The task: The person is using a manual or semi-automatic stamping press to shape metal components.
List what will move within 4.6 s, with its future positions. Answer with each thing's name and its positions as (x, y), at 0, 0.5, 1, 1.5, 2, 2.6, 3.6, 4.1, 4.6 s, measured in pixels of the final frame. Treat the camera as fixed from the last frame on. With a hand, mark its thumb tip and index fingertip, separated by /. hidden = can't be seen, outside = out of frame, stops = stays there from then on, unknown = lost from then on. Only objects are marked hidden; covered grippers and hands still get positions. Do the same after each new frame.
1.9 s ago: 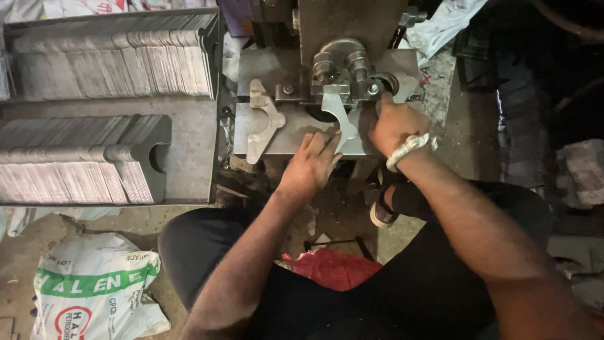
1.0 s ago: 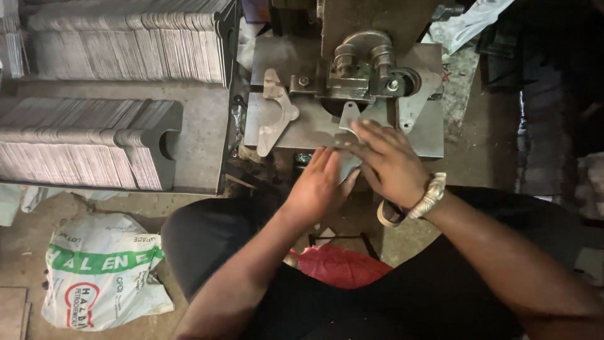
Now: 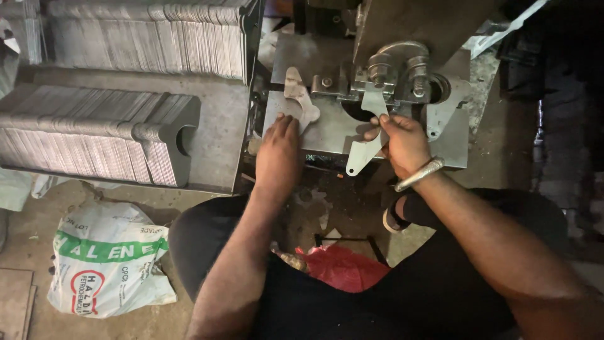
flat notched metal plate: (379, 132) (373, 132) (456, 98) (451, 95) (451, 95) (451, 95) hidden hidden hidden
flat notched metal plate: (306, 110) (354, 132) (384, 119) (386, 121) (361, 153) (378, 126) (460, 101) (462, 96) (462, 96)
flat notched metal plate: hidden (304, 112) (304, 112) (304, 112) (304, 112) (305, 105) (384, 118) (384, 124) (365, 168)
left hand: (294, 142)/(295, 122) (345, 167)/(349, 152) (376, 157)/(378, 132) (376, 159)/(380, 133) (355, 163)/(352, 144) (294, 142)/(291, 114) (373, 157)/(379, 133) (374, 159)/(380, 134) (365, 171)/(356, 159)
right hand: (383, 116)/(373, 123) (383, 121)/(380, 124) (471, 74)/(473, 70) (463, 101)/(469, 91) (381, 164)/(371, 148) (379, 113)/(371, 119) (472, 79)/(472, 75) (467, 93)/(471, 86) (389, 168)/(381, 154)

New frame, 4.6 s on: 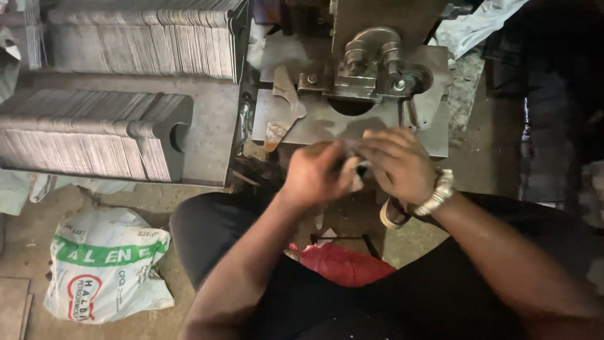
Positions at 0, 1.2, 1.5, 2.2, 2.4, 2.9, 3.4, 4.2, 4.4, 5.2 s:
flat notched metal plate: (352, 161) (368, 133) (448, 115) (438, 88) (438, 88) (438, 88) (438, 88) hidden hidden hidden
flat notched metal plate: (294, 108) (342, 130) (367, 115) (370, 119) (363, 117) (366, 131) (363, 125) (455, 97) (444, 89) (433, 88)
flat notched metal plate: hidden (296, 111) (296, 111) (296, 111) (296, 111) (293, 105) (296, 104) (368, 113) stops
left hand: (352, 164)/(343, 153) (345, 157)/(349, 140) (363, 149)/(365, 128) (362, 154)/(364, 131) (362, 157)/(359, 139) (291, 138)/(280, 113) (285, 132)/(288, 112) (363, 150)/(367, 128) stops
right hand: (374, 160)/(365, 146) (378, 124)/(372, 126) (465, 97)/(465, 96) (403, 125)/(400, 113) (365, 154)/(355, 121) (369, 118)/(358, 127) (367, 111)/(359, 119) (463, 75)/(464, 73) (443, 69)/(452, 62) (480, 90)/(481, 78)

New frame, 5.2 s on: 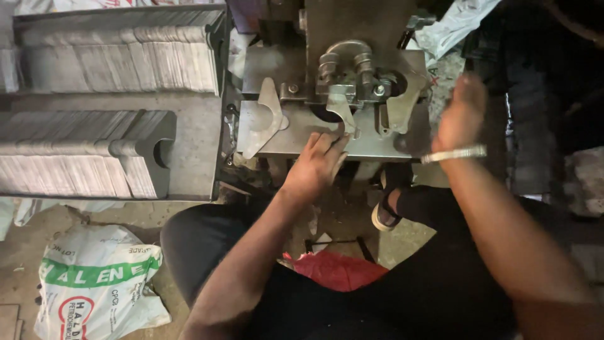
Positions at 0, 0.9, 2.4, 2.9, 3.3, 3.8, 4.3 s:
flat notched metal plate: (347, 118) (337, 139) (345, 122) (421, 116) (407, 88) stops
flat notched metal plate: (276, 117) (277, 115) (329, 132) (345, 117) (348, 117) (342, 115) (352, 144)
left hand: (345, 158)/(348, 135) (270, 145)/(263, 123) (312, 171)/(318, 145) (343, 151)/(345, 129) (344, 152)/(345, 126) (346, 156)/(344, 133) (254, 187)/(245, 142)
right hand: (459, 89)/(459, 77) (340, 123)/(336, 135) (351, 109)/(345, 115) (434, 89)/(437, 89) (418, 68)/(423, 62) (355, 146)/(341, 118) (355, 147)/(348, 146)

